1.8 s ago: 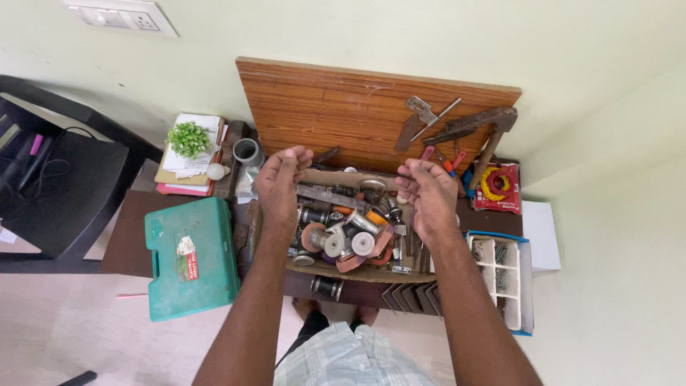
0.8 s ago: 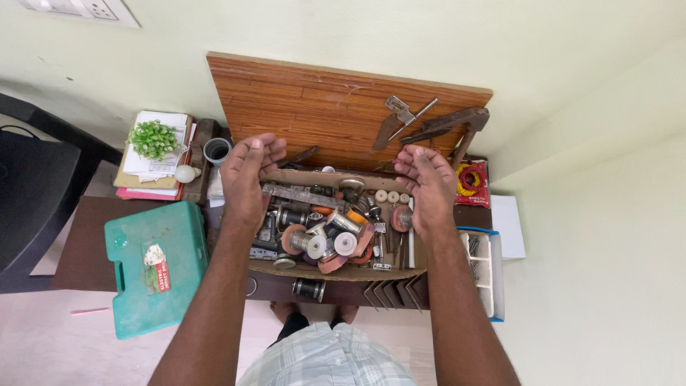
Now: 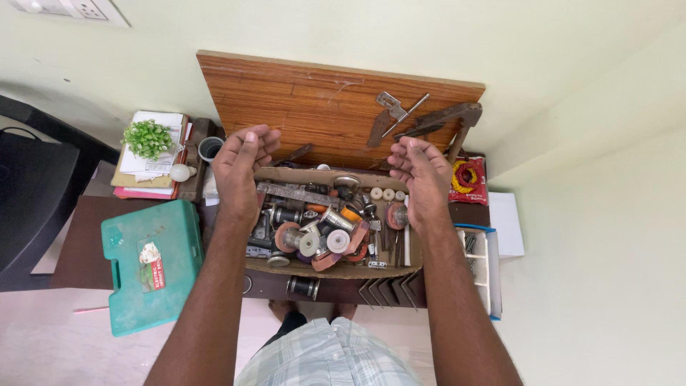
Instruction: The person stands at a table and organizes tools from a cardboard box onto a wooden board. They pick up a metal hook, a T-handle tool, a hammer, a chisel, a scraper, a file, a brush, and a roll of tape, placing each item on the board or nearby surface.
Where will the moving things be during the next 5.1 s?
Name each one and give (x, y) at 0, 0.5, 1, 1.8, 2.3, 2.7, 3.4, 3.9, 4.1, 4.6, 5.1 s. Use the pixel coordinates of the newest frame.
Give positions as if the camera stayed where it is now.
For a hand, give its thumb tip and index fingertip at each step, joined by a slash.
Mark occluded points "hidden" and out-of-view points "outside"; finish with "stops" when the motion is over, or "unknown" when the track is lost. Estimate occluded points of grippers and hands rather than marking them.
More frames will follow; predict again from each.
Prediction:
left hand: (250, 134)/(264, 130) (258, 136)/(272, 130) (274, 128)/(286, 124) (282, 131)/(294, 126) (289, 140)/(298, 134) (276, 157)/(285, 148) (207, 171)/(219, 161) (135, 146)/(154, 137) (114, 150)/(134, 141) (125, 172)/(140, 163) (121, 177)/(136, 167)
right hand: (412, 142)/(403, 143) (422, 142)/(413, 142) (443, 143)/(433, 142) (466, 153)/(454, 151) (474, 157)/(461, 154) (455, 158)/(444, 154) (386, 162)/(377, 159) (327, 152)/(322, 149) (313, 164)/(308, 159) (306, 165)/(302, 163) (305, 162)/(298, 159)

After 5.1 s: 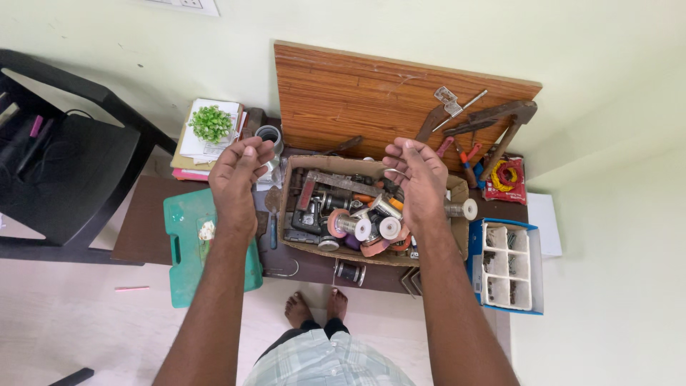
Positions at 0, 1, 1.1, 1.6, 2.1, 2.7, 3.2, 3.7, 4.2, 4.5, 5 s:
teal plastic drill case: (207, 246) (207, 246) (207, 246) (207, 246) (207, 246) (207, 246) (207, 246) (209, 251) (198, 259) (191, 255) (192, 248)
left hand: (250, 149)/(258, 142) (162, 150)/(172, 140) (152, 146)/(162, 137) (134, 149)/(145, 139) (157, 165)/(162, 157) (159, 203)/(163, 200) (160, 244)/(162, 243) (181, 249)/(174, 250) (180, 251)/(164, 271) (169, 251)/(165, 274) (169, 245)/(175, 278)
right hand: (409, 143)/(398, 142) (322, 137)/(314, 137) (309, 138)/(301, 137) (276, 147)/(269, 147) (279, 149)/(271, 152) (257, 191)/(253, 194) (237, 229)/(236, 232) (238, 239)/(247, 236) (219, 235)/(229, 230) (198, 239)/(213, 214) (218, 235)/(234, 212)

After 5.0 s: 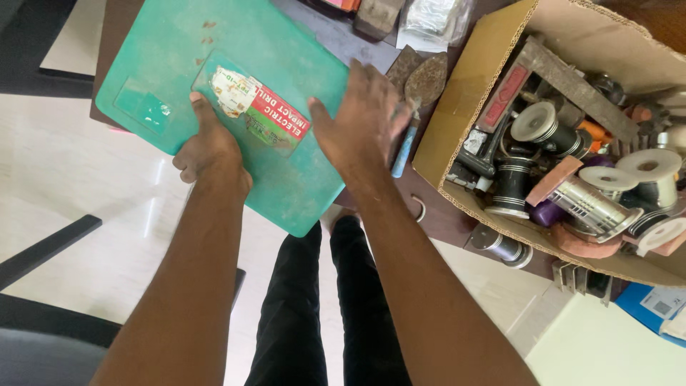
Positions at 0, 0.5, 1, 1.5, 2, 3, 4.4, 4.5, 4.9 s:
teal plastic drill case: (236, 103) (250, 85) (256, 76) (254, 69) (261, 62) stops
pair of metal hooks: (418, 209) (418, 209) (418, 209) (418, 209) (418, 209) (399, 206) (389, 162) (390, 142) (389, 116)
left hand: (190, 89)/(194, 161) (199, 88)/(213, 159) (217, 91)/(242, 129) (220, 90)/(139, 110) (332, 146)/(313, 119) (387, 192)/(379, 177) (406, 145)/(400, 151) (405, 129)/(399, 139) (403, 101)/(392, 114)
right hand: (311, 106)/(361, 60) (347, 94)/(392, 58) (352, 83)/(404, 20) (358, 114)/(418, 49) (387, 171)/(397, 156) (428, 211)/(432, 211) (409, 160)/(413, 144) (400, 156)/(412, 138) (389, 157)/(387, 132)

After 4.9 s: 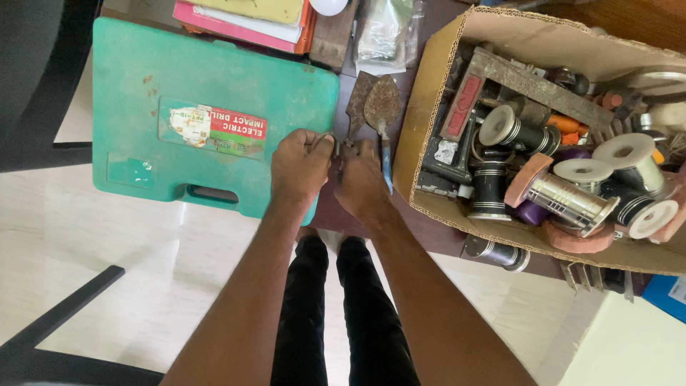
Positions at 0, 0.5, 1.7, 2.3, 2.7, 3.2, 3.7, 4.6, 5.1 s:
pair of metal hooks: (330, 147) (334, 148) (373, 120) (456, 146) (455, 165) stops
blue-handled trowel: (383, 124) (379, 133) (396, 150) (502, 147) (496, 157) (511, 158) stops
rusty flat scraper blade: (359, 105) (359, 105) (391, 81) (479, 120) (473, 134) (479, 126) stops
black wire spool with white ends: (497, 253) (497, 253) (497, 253) (497, 253) (497, 253) (497, 253) (493, 253) (498, 213) (430, 201)
left hand: (329, 137)/(325, 149) (345, 148)/(334, 159) (392, 130)/(380, 123) (472, 165)/(462, 145) (468, 168)/(466, 153) (500, 228)/(501, 225) (495, 257)/(488, 242) (578, 239)/(520, 212) (661, 218)/(632, 203)
right hand: (344, 182)/(338, 159) (343, 161)/(381, 146) (391, 148)/(406, 136) (490, 165)/(504, 143) (484, 179)/(487, 165) (533, 247)/(540, 242) (502, 255)/(510, 253) (626, 250)/(589, 241) outside

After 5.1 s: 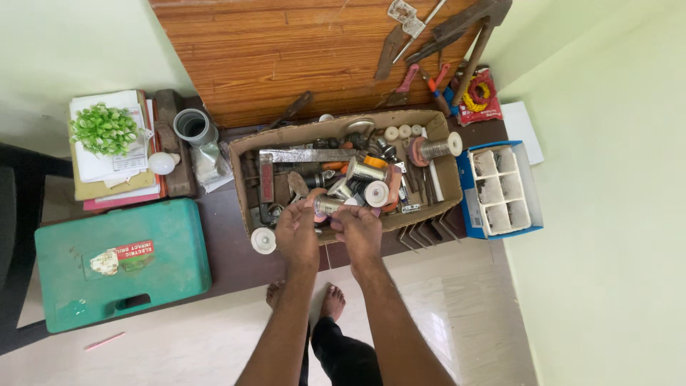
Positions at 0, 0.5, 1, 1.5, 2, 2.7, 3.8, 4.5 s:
steel T-shaped rod with bracket: (414, 26) (414, 26) (414, 26) (414, 26) (414, 26) (414, 26) (423, 32) (429, 35)
left hand: (308, 207)/(308, 205) (374, 196)/(371, 195) (435, 184)/(432, 183) (431, 163)/(427, 164) (418, 127)/(415, 126) (433, 72)/(426, 70) (408, 43)/(395, 37) (415, 22)/(400, 8)
right hand: (341, 212)/(338, 211) (408, 208)/(405, 207) (485, 189)/(478, 187) (476, 171)/(471, 169) (464, 129)/(460, 129) (467, 67)/(463, 67) (428, 33)/(437, 30) (434, 28)/(434, 28)

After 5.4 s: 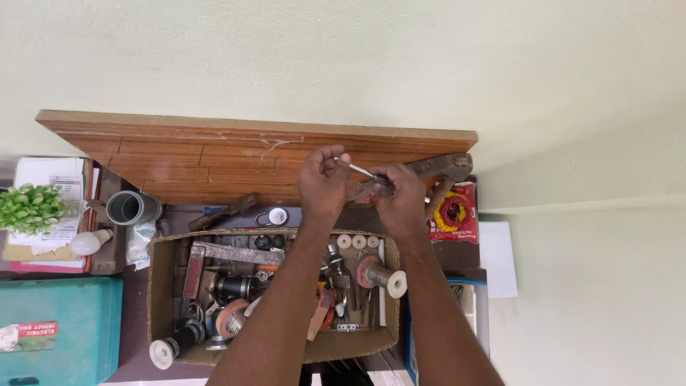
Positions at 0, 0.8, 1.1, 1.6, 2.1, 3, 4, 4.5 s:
steel T-shaped rod with bracket: (367, 175) (373, 160) (365, 158) (371, 155) stops
rusty wooden-handled adze hammer: (448, 172) (448, 172) (448, 172) (448, 172) (441, 169) (439, 177) (463, 243) (450, 271)
left hand: (348, 159)/(341, 148) (328, 159)/(327, 154) (319, 165)/(315, 159) (321, 162)/(312, 156) (367, 186)/(363, 179) (401, 189)/(393, 181) (452, 227)/(446, 219) (458, 258)/(439, 253)
right hand: (379, 188)/(374, 172) (411, 162)/(419, 154) (408, 157)/(417, 154) (415, 165)/(425, 161) (430, 165)/(428, 170) (443, 169)/(440, 170) (465, 239)/(458, 249) (437, 288)/(454, 289)

